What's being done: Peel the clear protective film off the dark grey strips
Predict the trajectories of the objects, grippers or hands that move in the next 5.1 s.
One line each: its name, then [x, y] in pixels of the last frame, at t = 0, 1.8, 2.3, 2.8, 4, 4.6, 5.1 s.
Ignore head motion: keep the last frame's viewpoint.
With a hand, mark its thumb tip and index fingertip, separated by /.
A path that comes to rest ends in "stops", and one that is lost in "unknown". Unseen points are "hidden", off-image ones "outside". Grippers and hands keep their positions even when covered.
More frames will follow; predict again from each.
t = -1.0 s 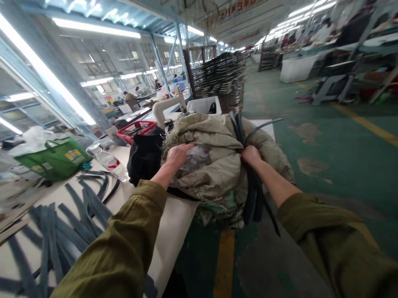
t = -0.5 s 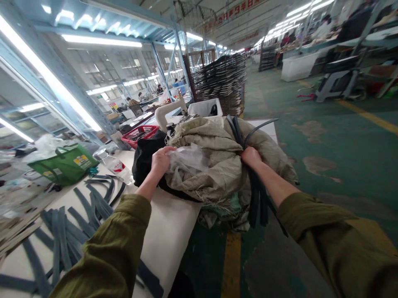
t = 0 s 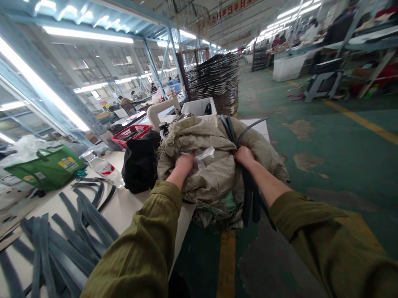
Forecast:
bundle of dark grey strips: [246, 170] hidden hidden hidden [223, 294] [235, 297] outside
large olive woven sack: [218, 157] [216, 168] stops
bunch of clear plastic sleeves: [200, 159] outside outside stops
clear plastic sleeve: hidden hidden hidden hidden [169, 184] [92, 177] hidden
left hand: [192, 162]/[193, 155] outside outside [84, 285]/[86, 276] [165, 192]/[162, 182] [36, 178]/[45, 179] outside

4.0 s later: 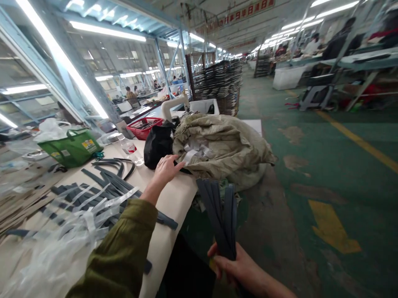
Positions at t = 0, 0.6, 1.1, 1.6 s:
clear plastic sleeve: [185, 159] [138, 145] hidden hidden
left hand: [183, 163]/[179, 158] [108, 140]/[114, 141] [61, 248]/[59, 250] [138, 179]/[137, 176]

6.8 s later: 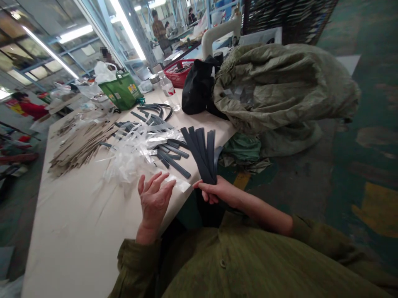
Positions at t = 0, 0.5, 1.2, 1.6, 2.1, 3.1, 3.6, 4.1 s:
bundle of dark grey strips: [204, 157] [199, 161] [202, 176] [233, 197] [225, 198] [227, 191] [258, 191] [263, 197]
clear plastic sleeve: [171, 179] [169, 181] [162, 176] [162, 169] [162, 169] [165, 177] [174, 181] [178, 185]
dark grey strip: hidden hidden [187, 176] [213, 195] [206, 198] [216, 201] [220, 206] [219, 205]
left hand: [171, 184]/[175, 182] [174, 198]/[175, 194] [181, 188]/[182, 192] [176, 173]/[179, 177] [176, 173]/[179, 176] [188, 188]/[188, 190] [201, 195]/[202, 198] [222, 209]/[225, 209]
right hand: [197, 185]/[198, 191] [192, 194]/[194, 196] [211, 210]/[217, 219] [233, 227]/[233, 226] [227, 226]/[232, 227] [234, 218]/[236, 221] [250, 224]/[249, 222] [253, 224]/[254, 222]

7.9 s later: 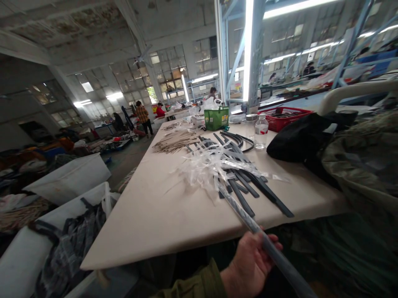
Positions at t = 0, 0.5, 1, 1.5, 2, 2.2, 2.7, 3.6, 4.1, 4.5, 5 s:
bundle of dark grey strips: hidden hidden [342, 225] [307, 188] [292, 204] [342, 207] [355, 214] hidden hidden hidden [306, 257]
clear plastic sleeve: [249, 222] [243, 234] [209, 262] [240, 271] [248, 276] [249, 284] [259, 261] [227, 287] outside hidden hidden
dark grey strip: [274, 252] [249, 251] [212, 284] [238, 278] [246, 285] [247, 288] [262, 256] [227, 287] outside hidden hidden
left hand: [262, 235]/[267, 235] [244, 216]/[240, 206] [210, 229]/[210, 216] [246, 269]/[248, 262] [259, 233]/[261, 237] [255, 243]/[258, 247] [266, 261]/[265, 269] outside/[222, 290] outside/[0, 204] [75, 194]/[59, 195] [213, 199]/[215, 194]

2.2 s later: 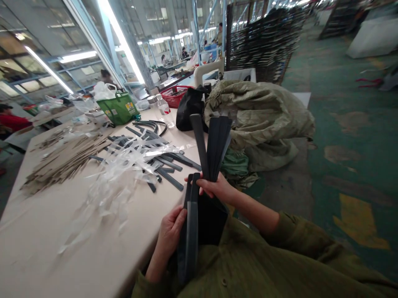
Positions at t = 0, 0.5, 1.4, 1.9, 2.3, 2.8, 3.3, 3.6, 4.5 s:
bundle of dark grey strips: [214, 151] [219, 151] hidden hidden hidden [215, 191] [220, 184] [198, 181] [180, 183]
clear plastic sleeve: [190, 248] [191, 223] [180, 267] hidden hidden hidden hidden hidden hidden
dark grey strip: [190, 252] [192, 217] [180, 267] hidden hidden hidden hidden hidden hidden
clear plastic sleeve: hidden hidden hidden hidden hidden hidden [141, 182] [153, 198] [158, 208]
left hand: [187, 210]/[192, 209] [196, 218]/[199, 220] [178, 283]/[178, 274] unknown

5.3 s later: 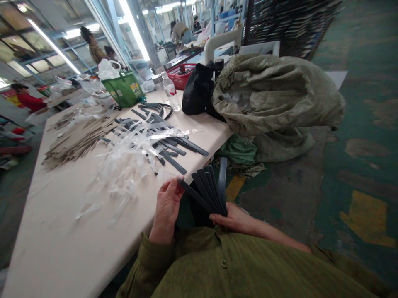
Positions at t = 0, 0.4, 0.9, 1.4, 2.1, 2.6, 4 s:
bundle of dark grey strips: [211, 192] [227, 194] [254, 198] [272, 205] [221, 187] [197, 197] [176, 185]
clear plastic sleeve: [160, 170] [165, 176] [176, 170] [195, 183] [99, 231] [111, 268] [84, 263]
dark grey strip: [198, 197] [198, 199] [210, 201] [216, 201] [155, 225] [148, 252] [96, 259]
left hand: [176, 179]/[175, 181] [186, 191]/[186, 194] [208, 198]/[210, 197] [226, 212]/[228, 208] [153, 237]/[152, 229] [154, 254]/[159, 246] [150, 252]/[150, 236]
right hand: [210, 217]/[218, 225] [224, 223]/[220, 224] [239, 223]/[239, 223] [248, 225]/[246, 227] [201, 222]/[205, 225] [190, 225]/[197, 219] [168, 224]/[163, 222]

